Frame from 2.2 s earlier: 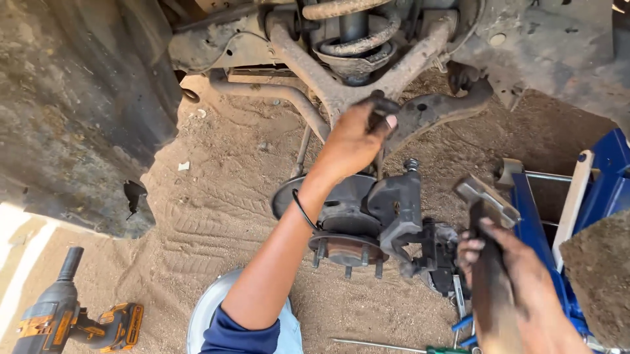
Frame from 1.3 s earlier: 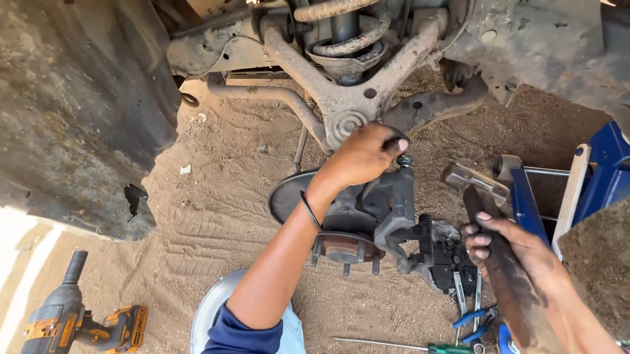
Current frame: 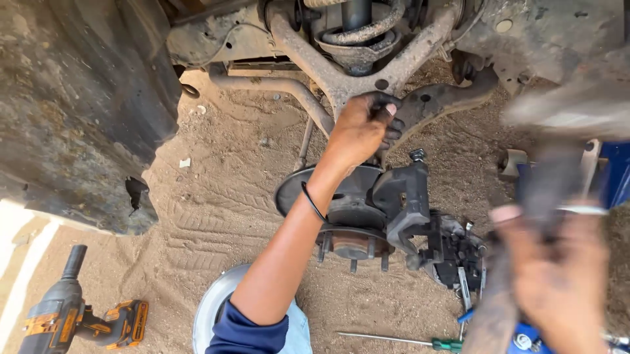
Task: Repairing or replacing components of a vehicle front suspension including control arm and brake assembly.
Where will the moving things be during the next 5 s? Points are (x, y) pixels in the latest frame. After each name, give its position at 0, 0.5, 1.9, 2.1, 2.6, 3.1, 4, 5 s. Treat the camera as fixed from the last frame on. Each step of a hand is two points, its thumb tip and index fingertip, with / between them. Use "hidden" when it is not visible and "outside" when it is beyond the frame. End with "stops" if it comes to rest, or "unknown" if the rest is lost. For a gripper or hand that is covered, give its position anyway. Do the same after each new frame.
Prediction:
small sledgehammer with wooden handle: (539, 202) (526, 233) hidden (512, 197) (511, 202) (506, 226) (501, 214) (586, 139)
left hand: (395, 106)/(400, 107) (392, 102)/(398, 104) (397, 99)/(399, 102) (395, 98)/(400, 99) (398, 100)/(401, 104) (420, 142)/(411, 141) (431, 126)/(408, 142) (370, 58)/(374, 63)
right hand: (486, 223)/(496, 215) (517, 205)/(515, 215) unknown

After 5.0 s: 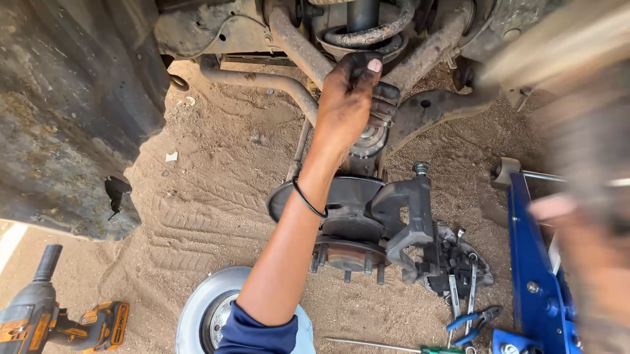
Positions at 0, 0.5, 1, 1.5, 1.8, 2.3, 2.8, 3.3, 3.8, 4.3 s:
small sledgehammer with wooden handle: (596, 162) (580, 176) (567, 189) (538, 193) (612, 186) (565, 221) (505, 250) (487, 248) (493, 246) (567, 218)
left hand: (376, 61)/(380, 66) (374, 70)/(379, 72) (367, 63)/(373, 63) (385, 75)/(384, 74) (394, 78)/(391, 76) (442, 138)/(420, 142) (444, 168)/(419, 140) (428, 170)/(414, 162) (431, 158)/(425, 141) (386, 73)/(387, 61)

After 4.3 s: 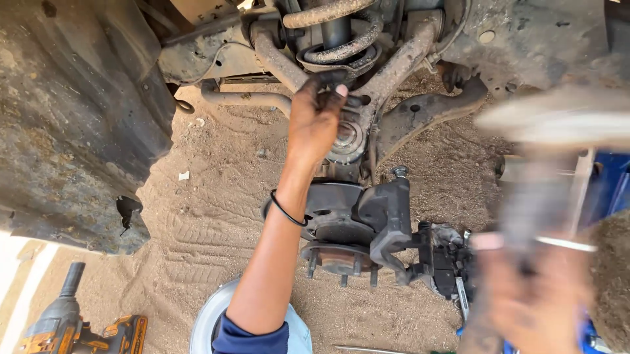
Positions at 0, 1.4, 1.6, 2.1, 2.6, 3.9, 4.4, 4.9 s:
small sledgehammer with wooden handle: (532, 211) (468, 113) (505, 136) (498, 138) (530, 102) (533, 201) (547, 232) (516, 233)
left hand: (346, 89)/(347, 78) (291, 74)/(292, 64) (296, 79)/(295, 66) (294, 74)/(290, 61) (292, 77)/(287, 64) (320, 87)/(314, 73) (320, 86)/(315, 72) (325, 91)/(320, 77)
right hand: (463, 246)/(500, 205) (463, 175)/(450, 116) (528, 174)/(518, 132) (507, 173)/(507, 127) (547, 145)/(543, 122) (513, 211)/(521, 198) (550, 225)/(536, 231) (480, 245)/(510, 223)

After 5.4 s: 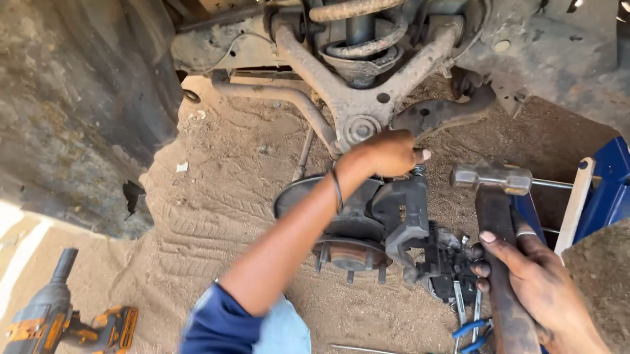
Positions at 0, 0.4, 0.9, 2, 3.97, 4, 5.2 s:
small sledgehammer with wooden handle: (500, 251) (488, 259) (529, 250) (533, 231) (611, 125) (612, 123) (552, 225)
left hand: (426, 158)/(406, 161) (431, 164)/(407, 159) (430, 144)/(408, 148) (360, 102)/(368, 102) (301, 73)/(307, 64) (306, 74)/(312, 64) (441, 142)/(428, 130)
right hand: (489, 239)/(490, 226) (477, 248)/(471, 232) (522, 229)/(520, 220) (501, 233)/(518, 214) unknown

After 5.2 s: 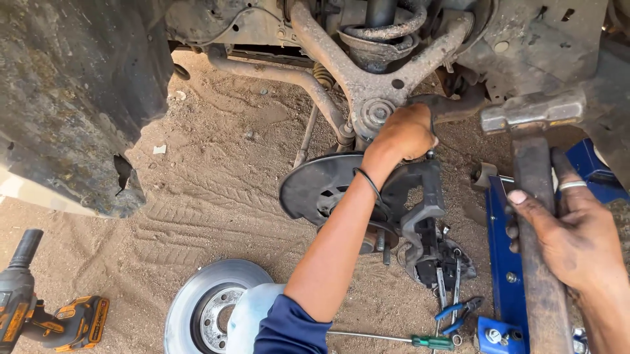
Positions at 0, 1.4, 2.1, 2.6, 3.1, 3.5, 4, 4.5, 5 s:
small sledgehammer with wooden handle: (537, 211) (594, 166) (545, 204) (515, 253) (501, 258) (480, 260) (470, 258) (506, 237) (520, 236)
left hand: (435, 136)/(422, 125) (420, 105)/(423, 96) (407, 89)/(408, 77) (423, 137)/(426, 129) (425, 149)/(411, 138) (421, 156)/(404, 142) (421, 162)/(401, 155) (418, 144)/(406, 144) (427, 155)/(400, 150)
right hand: (513, 197)/(549, 153) (537, 199)/(554, 185) (516, 202)/(542, 169) (496, 220)/(488, 233) (477, 226)/(471, 230) (464, 234)/(462, 240) (452, 237)/(450, 243) (485, 223)/(488, 211) (502, 223)/(517, 190)

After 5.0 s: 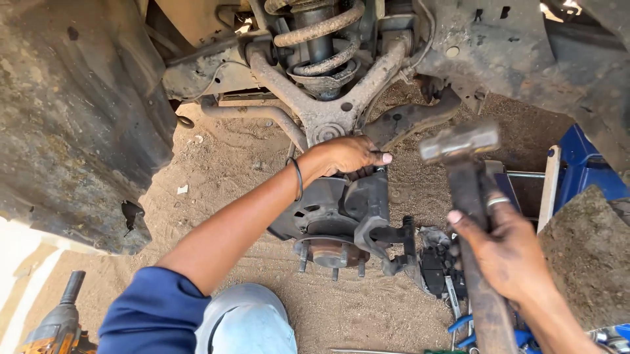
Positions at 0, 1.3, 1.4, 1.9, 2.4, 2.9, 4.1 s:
small sledgehammer with wooden handle: (475, 231) (431, 207) (458, 200) (446, 215) (440, 243) (442, 244) (455, 259)
left hand: (391, 162)/(373, 159) (321, 111)/(333, 115) (315, 110)/(326, 112) (298, 109)/(304, 105) (303, 109)/(311, 106) (307, 110)/(312, 107) (388, 157)/(354, 164)
right hand: (452, 221)/(473, 185) (448, 196)/(428, 195) (465, 193)/(447, 188) (447, 215)/(430, 217) (439, 226)/(428, 231) (441, 231)/(429, 235) (440, 229)/(433, 238)

